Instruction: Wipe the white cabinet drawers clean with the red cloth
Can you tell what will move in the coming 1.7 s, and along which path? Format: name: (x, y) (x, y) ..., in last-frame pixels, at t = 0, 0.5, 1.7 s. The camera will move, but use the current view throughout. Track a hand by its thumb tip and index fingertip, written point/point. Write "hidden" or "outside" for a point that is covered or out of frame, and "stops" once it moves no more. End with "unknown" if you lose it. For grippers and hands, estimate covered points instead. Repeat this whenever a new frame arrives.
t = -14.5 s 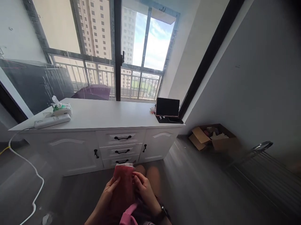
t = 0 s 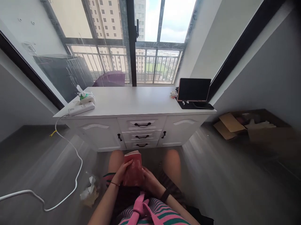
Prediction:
red cloth with white lettering: (133, 169) (154, 173) (143, 175)
left hand: (134, 160)/(136, 161) (145, 171)/(146, 164) (139, 163)/(144, 163)
right hand: (143, 170)/(139, 168) (162, 168)/(158, 164) (145, 171)/(142, 165)

